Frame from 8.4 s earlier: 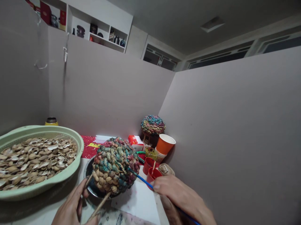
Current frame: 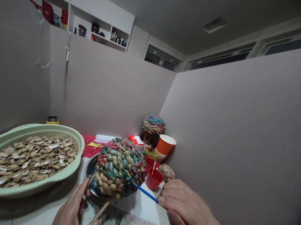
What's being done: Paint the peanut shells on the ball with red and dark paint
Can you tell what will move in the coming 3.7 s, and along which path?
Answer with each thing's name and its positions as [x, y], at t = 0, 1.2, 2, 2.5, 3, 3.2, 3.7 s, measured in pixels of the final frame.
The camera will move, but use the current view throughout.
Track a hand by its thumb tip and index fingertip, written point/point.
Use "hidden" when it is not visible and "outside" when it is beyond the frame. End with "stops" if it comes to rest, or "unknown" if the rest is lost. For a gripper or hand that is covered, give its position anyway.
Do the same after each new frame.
blue paintbrush: [154, 199] [155, 197] [157, 198] [157, 197] [151, 201] [149, 203] [147, 199]
right hand: [166, 209]/[157, 203] [166, 209]/[156, 204] [171, 211]/[159, 204] [172, 214]/[159, 204] unknown

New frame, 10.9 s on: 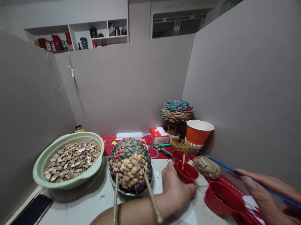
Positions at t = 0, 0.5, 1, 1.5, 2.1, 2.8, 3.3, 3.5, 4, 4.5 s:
blue paintbrush: [272, 190] [267, 190] [227, 195] [208, 209] [202, 212] [212, 184] [206, 179] [203, 174] [171, 148] [176, 159]
small red paint cup with wooden stirrer: [187, 174] [183, 175] [171, 195] [171, 199] [173, 198] [166, 191] [164, 191] [164, 191] [169, 197] [171, 198]
left hand: [196, 189]/[184, 168] [194, 192]/[183, 174] [180, 208]/[173, 186] [179, 209]/[169, 185] [180, 210]/[168, 184] [178, 205]/[165, 182] [176, 207]/[166, 182] [175, 208]/[164, 181] [179, 218]/[171, 190] [181, 220]/[175, 194]

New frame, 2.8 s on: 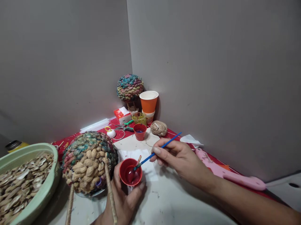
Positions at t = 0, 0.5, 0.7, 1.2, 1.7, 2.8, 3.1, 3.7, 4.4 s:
blue paintbrush: [158, 151] [153, 149] [148, 147] [114, 137] [123, 145] [127, 156] [126, 151] [128, 138] [125, 136]
small red paint cup with wooden stirrer: [130, 173] [129, 173] [130, 172] [135, 174] [136, 175] [135, 174] stops
left hand: [140, 179]/[129, 163] [139, 182]/[130, 164] [140, 182]/[129, 162] [144, 188]/[136, 167] [146, 190]/[139, 169] [145, 190]/[136, 167] [142, 189]/[134, 167] [142, 187]/[131, 164] [141, 188]/[130, 163]
right hand: [151, 149]/[153, 155] [150, 141]/[153, 148] [147, 139]/[149, 148] [104, 135]/[110, 139] [112, 145]/[110, 152] [112, 154]/[105, 162] [112, 151]/[106, 157] [115, 137]/[109, 145] [114, 137]/[111, 145]

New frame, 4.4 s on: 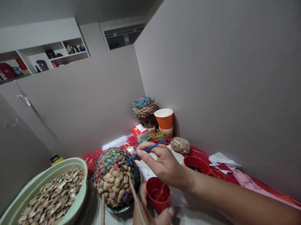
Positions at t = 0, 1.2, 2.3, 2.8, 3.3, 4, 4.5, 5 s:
blue paintbrush: [147, 150] [146, 149] [147, 149] [148, 153] [159, 168] [152, 175] [153, 155] [144, 140]
small red paint cup with wooden stirrer: [158, 194] [157, 194] [157, 193] [156, 193] [157, 194] [158, 198] [152, 192] [154, 194]
left hand: [170, 213]/[154, 183] [168, 210]/[152, 181] [167, 207]/[153, 183] [166, 208]/[151, 183] [167, 204]/[154, 184] [168, 209]/[151, 183] [162, 205]/[144, 183] [164, 206]/[145, 184]
right hand: [138, 150]/[136, 158] [140, 149]/[138, 158] [139, 152]/[137, 159] [140, 157]/[136, 162] [159, 174]/[160, 177] [155, 182]/[155, 186] [145, 154]/[153, 158] [139, 138]/[141, 141]

